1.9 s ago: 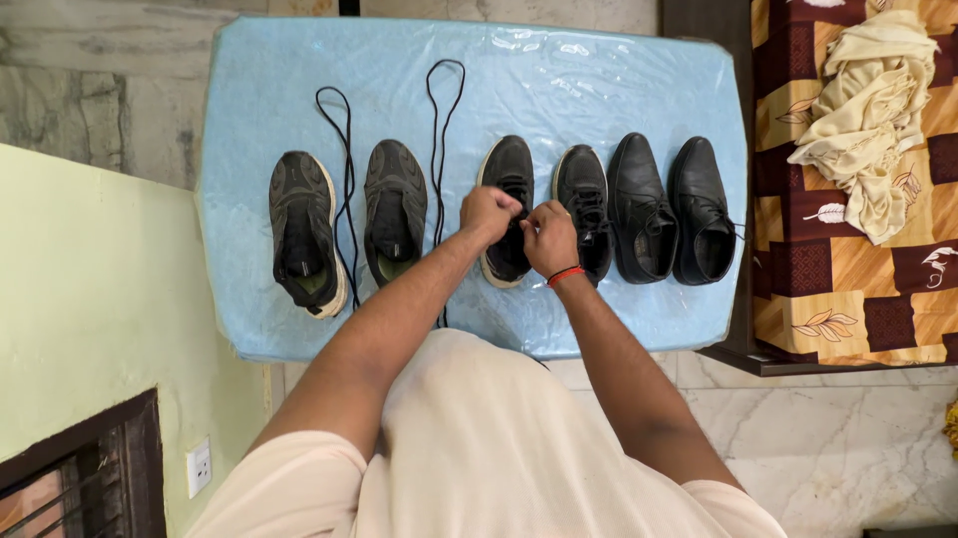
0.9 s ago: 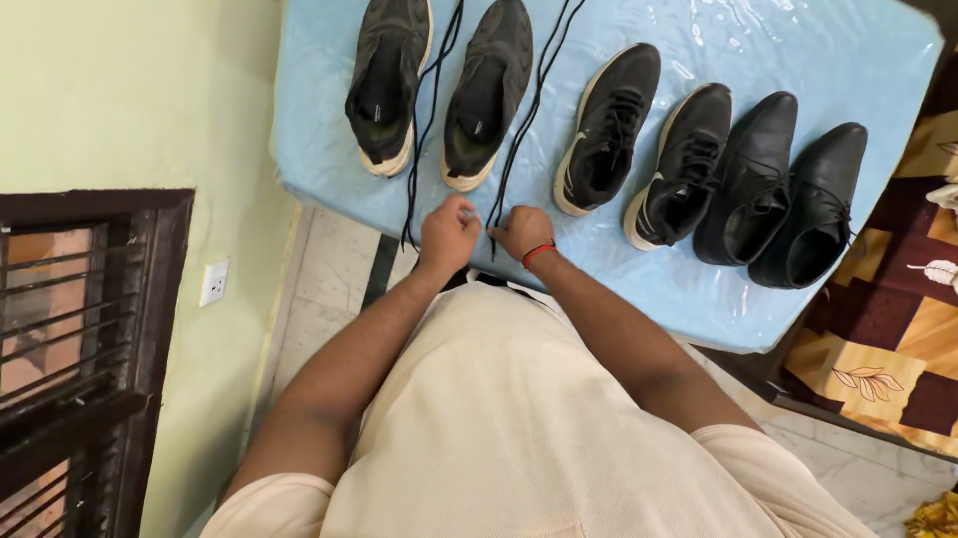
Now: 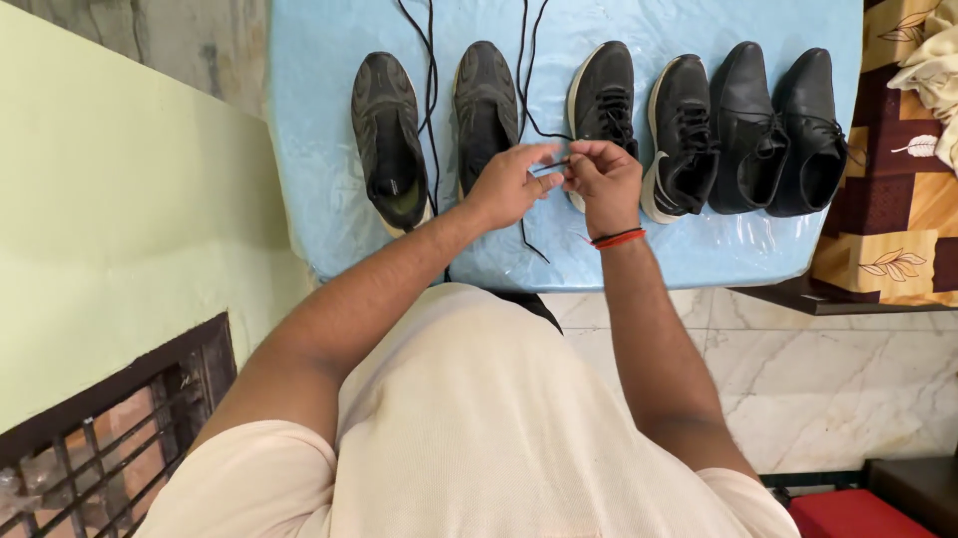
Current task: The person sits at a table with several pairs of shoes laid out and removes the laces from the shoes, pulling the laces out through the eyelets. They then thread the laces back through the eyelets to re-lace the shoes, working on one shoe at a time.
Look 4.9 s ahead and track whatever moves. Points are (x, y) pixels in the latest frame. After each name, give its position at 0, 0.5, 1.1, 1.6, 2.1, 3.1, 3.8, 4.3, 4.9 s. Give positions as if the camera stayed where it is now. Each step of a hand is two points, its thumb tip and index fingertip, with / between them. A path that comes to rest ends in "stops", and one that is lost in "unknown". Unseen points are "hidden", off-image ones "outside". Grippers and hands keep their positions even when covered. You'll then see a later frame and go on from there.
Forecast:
dark grey sneaker: (485, 120) (485, 120) (485, 120) (482, 138) (481, 139) (469, 155) (470, 150) (476, 146) (476, 141)
black shoelace: (527, 112) (530, 99) (525, 76) (520, 81) (521, 75) (520, 77) (524, 80) (524, 93) (522, 104)
left hand: (555, 177)/(555, 154) (529, 149)/(535, 145) (491, 116)/(483, 118) (480, 143)/(484, 140) (483, 133)/(484, 124) (473, 141)/(478, 134) (448, 166)/(441, 172) (459, 146)/(452, 142) (451, 155)/(446, 152)
right hand: (577, 156)/(574, 149) (549, 156)/(548, 140) (511, 121)/(511, 120) (505, 124)/(505, 118) (503, 121)/(497, 114) (476, 151)/(476, 112) (484, 144)/(480, 116) (476, 154)/(466, 148) (473, 159)/(475, 155)

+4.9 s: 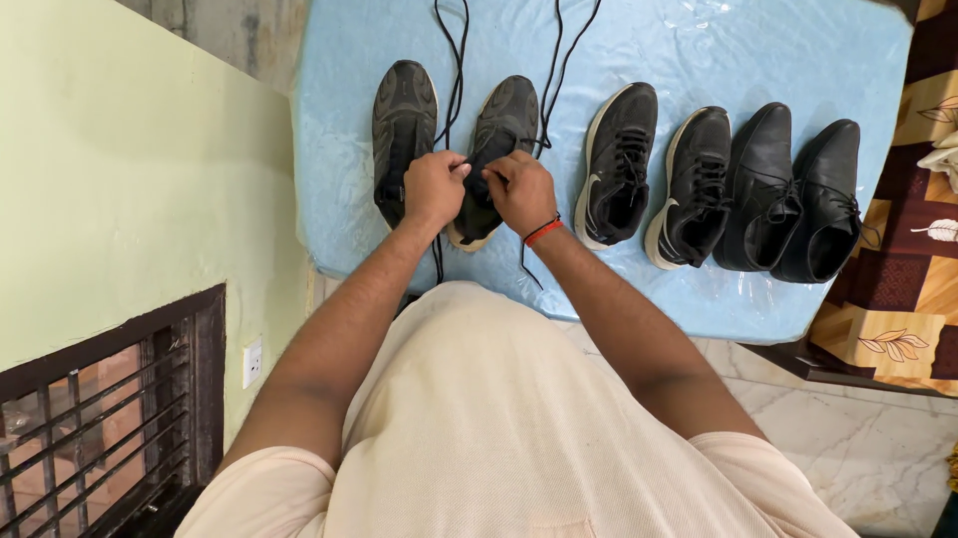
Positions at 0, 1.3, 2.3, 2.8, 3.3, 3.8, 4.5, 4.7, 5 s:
dark grey sneaker: (493, 157) (493, 160) (508, 161) (506, 161) (519, 162) (517, 153) stops
black shoelace: (543, 127) (543, 121) (546, 120) (544, 113) (554, 122) (574, 129) (591, 112) (590, 122) (582, 141)
left hand: (467, 165)/(462, 161) (465, 167)/(459, 165) (430, 143)/(434, 147) (464, 164)/(451, 149) (507, 160)/(516, 137) (563, 206)/(562, 150) (399, 98)/(408, 95) (362, 62)/(361, 81) (489, 96)/(485, 96)
right hand: (487, 173)/(490, 170) (480, 189)/(489, 140) (537, 172)/(537, 169) (551, 161)/(557, 167) (509, 254)/(530, 252) (609, 153)/(609, 160) (839, 120)/(814, 123) (797, 109)/(788, 121) (655, 204)/(689, 219)

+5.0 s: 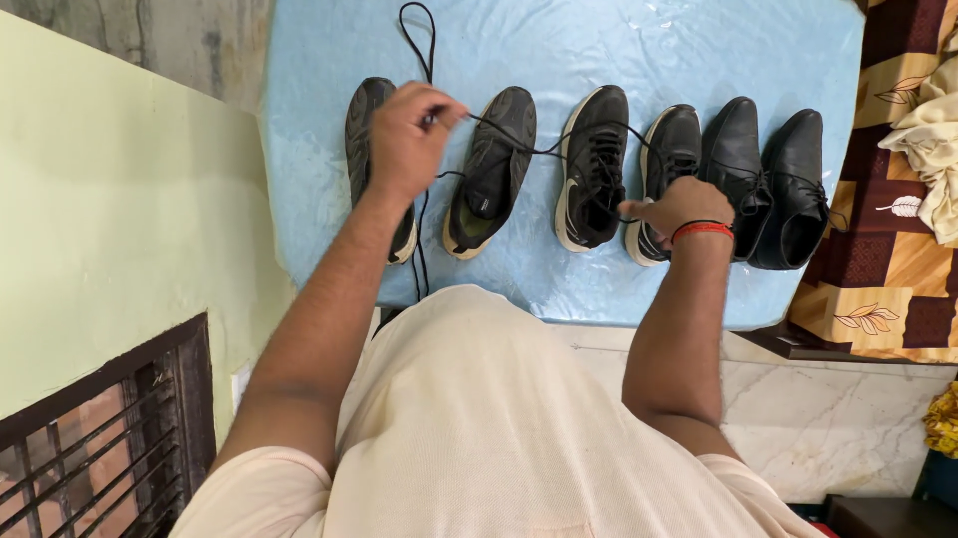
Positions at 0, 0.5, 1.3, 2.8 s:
black shoelace: (557, 146) (618, 130) (558, 150) (611, 132)
left hand: (461, 109)/(457, 109) (517, 113)/(515, 131) (504, 151)/(484, 137) (486, 150)/(480, 151)
right hand: (632, 202)/(667, 214) (511, 136)/(505, 101) (602, 114)/(602, 112) (501, 128)/(490, 125)

